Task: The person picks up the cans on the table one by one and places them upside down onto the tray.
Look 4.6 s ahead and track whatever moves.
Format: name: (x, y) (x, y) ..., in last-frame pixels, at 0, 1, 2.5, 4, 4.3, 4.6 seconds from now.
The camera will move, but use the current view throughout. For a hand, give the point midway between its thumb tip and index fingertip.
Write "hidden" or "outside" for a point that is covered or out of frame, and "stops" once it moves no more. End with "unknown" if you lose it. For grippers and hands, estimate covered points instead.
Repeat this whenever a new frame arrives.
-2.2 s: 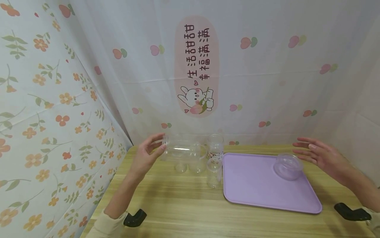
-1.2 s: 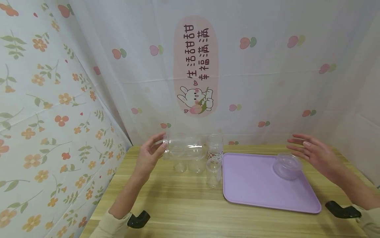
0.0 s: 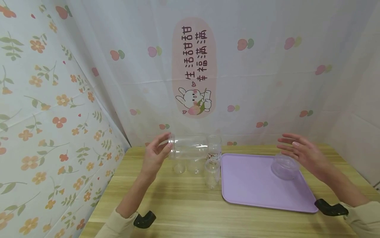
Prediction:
wide clear plastic can: (188, 147) (192, 147) (202, 146) (216, 145) (219, 145) (223, 144)
left hand: (172, 139) (176, 140) (186, 138) (199, 137) (202, 137) (206, 137)
right hand: (290, 141) (282, 139) (268, 137) (254, 139) (252, 139) (249, 138)

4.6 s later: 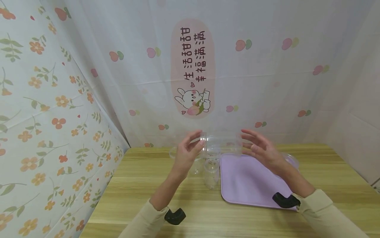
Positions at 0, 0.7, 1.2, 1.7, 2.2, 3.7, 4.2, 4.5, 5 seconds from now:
wide clear plastic can: (221, 144) (227, 144) (228, 145) (230, 144) (234, 145) (255, 148) (256, 149) (260, 148) (265, 148)
left hand: (205, 137) (211, 138) (212, 139) (211, 141) (216, 153) (218, 166) stops
right hand: (248, 138) (243, 142) (243, 143) (245, 142) (249, 142) (273, 147) (275, 146) (280, 145) (285, 145)

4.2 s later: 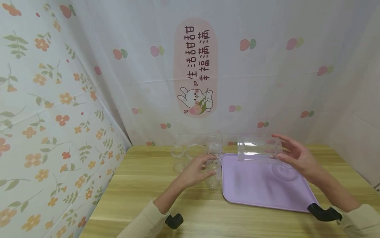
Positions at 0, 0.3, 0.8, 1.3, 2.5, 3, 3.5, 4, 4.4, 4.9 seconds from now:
wide clear plastic can: (259, 149) (263, 148) (268, 148) (271, 148) (281, 162) (284, 174) (289, 181) (294, 183) (298, 184) (299, 185)
right hand: (278, 146) (283, 146) (288, 145) (292, 143) (298, 152) (295, 162) (294, 169) (296, 174) (298, 176) (298, 178)

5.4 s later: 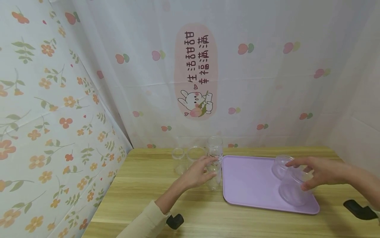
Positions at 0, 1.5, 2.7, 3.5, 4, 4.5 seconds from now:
slim clear plastic can: (214, 175) (214, 175) (207, 167) (204, 161) (203, 157) (202, 155)
left hand: (219, 167) (219, 168) (202, 160) (195, 155) (192, 153) (190, 151)
right hand: (297, 178) (297, 177) (301, 155) (297, 151) (294, 150) (291, 148)

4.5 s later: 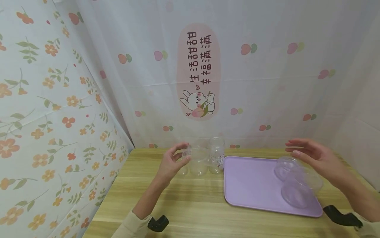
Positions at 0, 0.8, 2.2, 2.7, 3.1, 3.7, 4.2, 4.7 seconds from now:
slim clear plastic can: (204, 155) (204, 154) (208, 154) (211, 154) (215, 154) (222, 156) (230, 155) (231, 155)
left hand: (191, 151) (191, 150) (195, 150) (199, 150) (203, 150) (208, 150) (216, 151) (219, 153)
right hand: (294, 150) (287, 148) (276, 150) (272, 150) (266, 150) (256, 153) (248, 153) (244, 156)

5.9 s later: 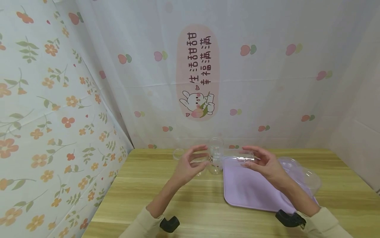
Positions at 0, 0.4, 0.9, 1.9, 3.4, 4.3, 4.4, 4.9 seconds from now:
slim clear plastic can: (233, 157) (234, 157) (239, 156) (245, 157) (263, 158) (264, 155) stops
left hand: (209, 155) (195, 150) (188, 148) (182, 148) (183, 152) stops
right hand: (247, 158) (248, 158) (253, 156) (259, 155) (273, 155) (274, 151) (273, 151) (270, 150)

